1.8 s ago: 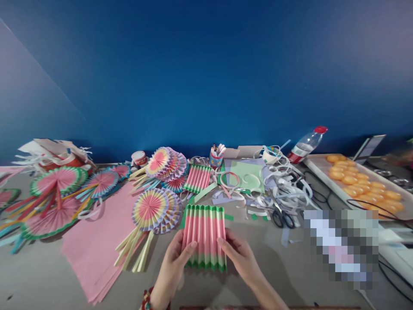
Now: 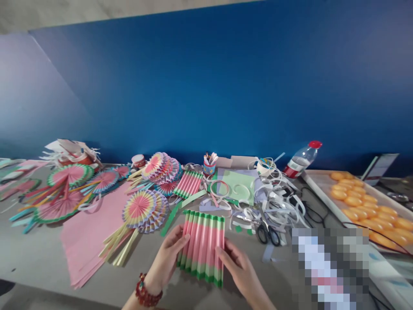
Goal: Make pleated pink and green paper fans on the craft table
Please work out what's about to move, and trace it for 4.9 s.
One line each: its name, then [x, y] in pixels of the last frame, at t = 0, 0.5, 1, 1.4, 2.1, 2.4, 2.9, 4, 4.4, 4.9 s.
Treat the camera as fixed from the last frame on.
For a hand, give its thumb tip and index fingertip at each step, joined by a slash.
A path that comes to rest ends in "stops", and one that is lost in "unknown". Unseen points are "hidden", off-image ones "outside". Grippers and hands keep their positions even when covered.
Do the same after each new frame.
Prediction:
pleated pink paper sheet with green edges: [202, 245] [193, 250] [195, 253] [202, 254] [206, 252] [206, 253] [204, 255] [205, 250] [207, 246] [208, 246]
left hand: [190, 234]/[193, 224] [185, 240]/[186, 218] [190, 233]/[204, 221] [195, 292]/[200, 235] [192, 258]/[205, 240] [191, 254]/[206, 242] [195, 252]/[198, 254] [194, 252]/[200, 240] [190, 247]/[196, 240] [193, 240]/[198, 228]
right hand: [217, 247]/[211, 245] [222, 249]/[218, 242] [228, 245]/[227, 233] [225, 263]/[222, 235] [222, 266]/[217, 225] [215, 270]/[210, 226] [212, 269]/[208, 243] [220, 250]/[222, 256] [225, 250]/[219, 242] [232, 260]/[224, 231]

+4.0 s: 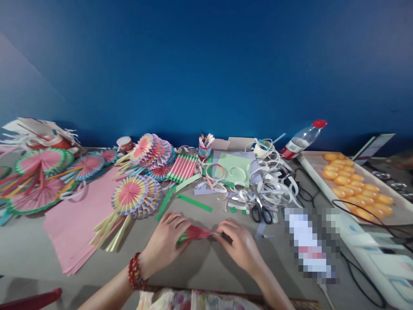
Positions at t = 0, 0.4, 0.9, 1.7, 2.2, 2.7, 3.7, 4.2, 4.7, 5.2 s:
pleated pink paper sheet with green edges: [201, 233] [202, 229] [204, 229] [205, 221] [203, 220] [213, 228] [221, 230] stops
left hand: [190, 236]/[196, 225] [185, 232]/[192, 224] [188, 224]/[194, 212] [198, 226]/[194, 219] [197, 226]/[193, 208] [204, 223]/[209, 211] [192, 197]/[197, 196] [192, 171]/[181, 161] [187, 170]/[185, 158] [187, 179]/[180, 165]
right hand: [216, 233]/[218, 238] [221, 233]/[215, 225] [227, 240]/[220, 214] [226, 226]/[219, 212] [210, 237]/[207, 226] [226, 229]/[216, 215] [224, 218]/[224, 216] [219, 218]/[220, 220] [221, 216]/[220, 219] [221, 221]/[220, 218]

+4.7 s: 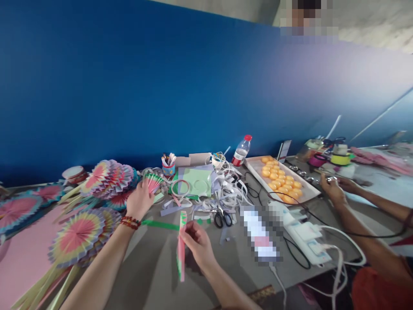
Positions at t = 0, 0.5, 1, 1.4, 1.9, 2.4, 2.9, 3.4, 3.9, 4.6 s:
pleated pink paper sheet with green edges: [181, 246] [181, 247] [178, 242] [178, 246] [185, 242] [180, 243] [177, 254] [174, 271] [179, 264] [183, 264]
pleated pink paper sheet with green edges: [153, 183] [144, 190] [166, 216] [166, 219] [170, 228] [174, 225] [165, 234] [167, 231] [168, 241] [160, 239]
left hand: [151, 191]/[148, 179] [146, 200]/[139, 187] [165, 225]/[158, 202] [164, 227]/[161, 209] [165, 227]/[167, 210] [170, 233]/[170, 216] [167, 229]/[172, 222] [166, 231]/[170, 217] [167, 238]/[172, 235] [166, 248]/[175, 239]
right hand: [182, 230]/[183, 234] [181, 235]/[182, 233] [180, 229]/[183, 226] [180, 234]/[181, 226] [187, 227]/[183, 224] [181, 229]/[180, 223] [176, 244]/[176, 236] [177, 264]/[173, 250] [180, 254]/[178, 251] [183, 261]/[180, 266]

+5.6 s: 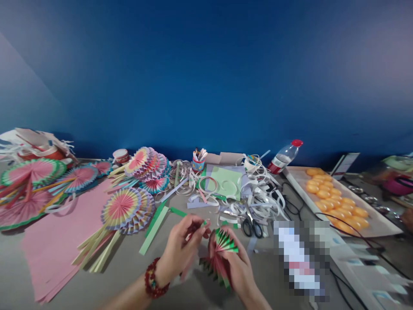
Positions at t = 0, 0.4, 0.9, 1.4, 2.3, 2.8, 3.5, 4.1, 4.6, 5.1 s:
pleated pink paper sheet with green edges: [218, 253] [213, 250] [208, 250] [213, 250] [204, 255] [200, 259] [204, 248] [207, 266] stops
left hand: [203, 226]/[206, 225] [202, 228]/[205, 224] [202, 227]/[204, 229] [202, 225]/[202, 226] [203, 227]/[202, 228] [201, 227]/[202, 226] [201, 225]/[202, 227] [200, 230]/[202, 230] [200, 231]/[202, 232] [200, 235]/[207, 233]
right hand: [218, 247]/[217, 238] [214, 245]/[210, 244] [213, 246]/[206, 238] [230, 250]/[201, 237] [203, 270]/[201, 250] [199, 267]/[197, 257] [205, 242]/[202, 240] [211, 241]/[207, 243] [209, 239]/[205, 240] [210, 237]/[210, 238]

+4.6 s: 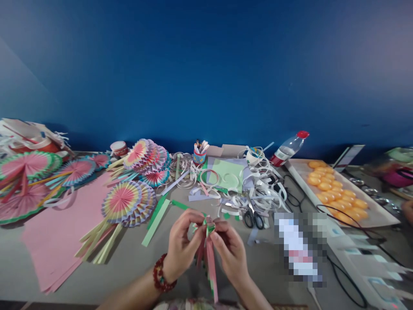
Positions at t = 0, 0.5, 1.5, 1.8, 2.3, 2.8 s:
pleated pink paper sheet with green edges: [211, 258] [213, 257] [216, 260] [219, 261] [220, 260] [226, 261]
pleated pink paper sheet with green edges: [202, 245] [204, 246] [205, 252] [206, 254] [207, 252] [210, 248]
left hand: [204, 225]/[206, 226] [204, 229]/[212, 227] [206, 229]/[214, 226] [207, 226]/[213, 223] [206, 228]/[215, 223] [210, 231]/[219, 220]
right hand: [213, 233]/[209, 234] [214, 230]/[214, 231] [217, 225]/[219, 229] [218, 223]/[220, 230] [218, 222]/[220, 227] [219, 221]/[222, 226]

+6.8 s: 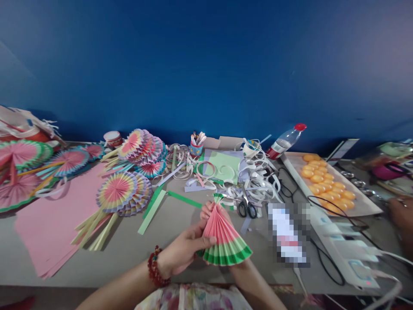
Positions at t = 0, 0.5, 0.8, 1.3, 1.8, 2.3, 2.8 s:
pleated pink paper sheet with green edges: [223, 235] [223, 235] [219, 236] [204, 240] [205, 235] [206, 234] [207, 224]
pleated pink paper sheet with green edges: [214, 232] [211, 234] [208, 235] [201, 239] [203, 234] [204, 230] [205, 225]
left hand: [218, 237]/[222, 228] [214, 233]/[222, 227] [212, 220]/[221, 226] [214, 229]/[212, 232] [214, 239]/[206, 240] [212, 248]/[214, 243] [211, 242]/[211, 241]

